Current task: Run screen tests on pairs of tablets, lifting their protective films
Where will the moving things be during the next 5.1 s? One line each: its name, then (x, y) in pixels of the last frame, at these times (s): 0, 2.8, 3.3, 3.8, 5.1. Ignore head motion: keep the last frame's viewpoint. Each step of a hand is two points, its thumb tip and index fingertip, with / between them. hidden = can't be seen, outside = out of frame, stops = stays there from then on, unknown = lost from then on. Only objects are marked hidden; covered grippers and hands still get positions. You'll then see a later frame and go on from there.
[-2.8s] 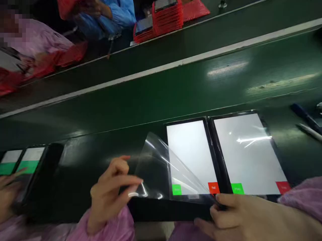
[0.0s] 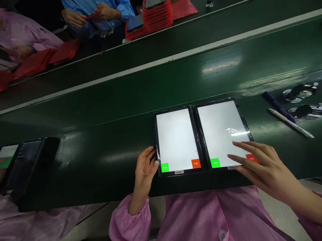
right hand: (239, 166)/(229, 160) (219, 90)/(216, 100) (241, 111)/(234, 113) (236, 164)/(226, 164) (205, 113)/(202, 110)

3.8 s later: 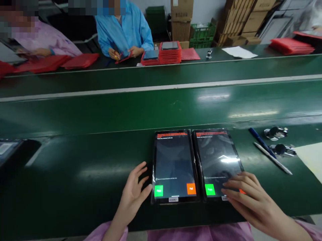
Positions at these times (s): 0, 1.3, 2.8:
left hand: (149, 180)/(144, 163) (162, 143)/(163, 137) (179, 144)/(182, 138)
right hand: (231, 194)/(221, 192) (202, 138)/(199, 135) (206, 141)/(202, 137)

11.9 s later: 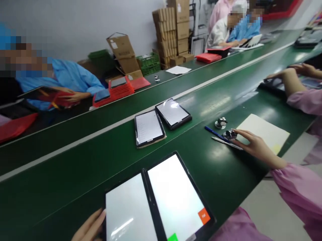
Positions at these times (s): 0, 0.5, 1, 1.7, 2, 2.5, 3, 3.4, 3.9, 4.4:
black tablet: hidden (140, 220) (155, 198) (152, 197) stops
black tablet: (177, 197) (177, 197) (183, 185) (190, 169) stops
clear protective film: (177, 197) (177, 197) (184, 185) (193, 170) (191, 177) (202, 199) (191, 217) (188, 166) (168, 136) (168, 133)
clear protective film: hidden (140, 221) (155, 198) (151, 199) stops
right hand: (232, 137)/(229, 131) (216, 176)/(207, 167) unknown

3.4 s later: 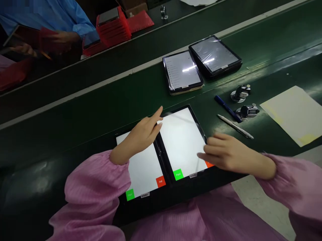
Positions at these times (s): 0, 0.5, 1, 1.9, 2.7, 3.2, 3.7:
clear protective film: (184, 139) (166, 103) (167, 98) (167, 101) (180, 145) stops
clear protective film: (141, 163) (141, 163) (141, 163) (137, 176) (131, 198) (121, 182) (148, 165)
left hand: (159, 122)/(163, 113) (131, 126)/(133, 125) (141, 125)/(143, 124) (133, 189)/(136, 194) (66, 236)/(68, 240) (67, 189)/(70, 196) (112, 155)/(111, 139)
right hand: (200, 151)/(201, 156) (182, 90)/(183, 90) (185, 90)/(187, 89) (185, 93)/(188, 95) unknown

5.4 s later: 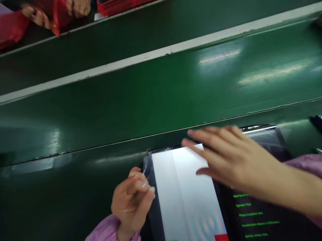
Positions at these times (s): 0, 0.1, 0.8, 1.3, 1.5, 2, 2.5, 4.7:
clear protective film: hidden (178, 197) (188, 202) (187, 119) (183, 128) (183, 139) (182, 173) (192, 201)
right hand: (198, 176)/(185, 160) (194, 149)/(193, 138) (193, 238)/outside (203, 115)/(229, 116) (200, 128)/(245, 140) (202, 154)/(259, 173) (197, 201)/(236, 205) outside

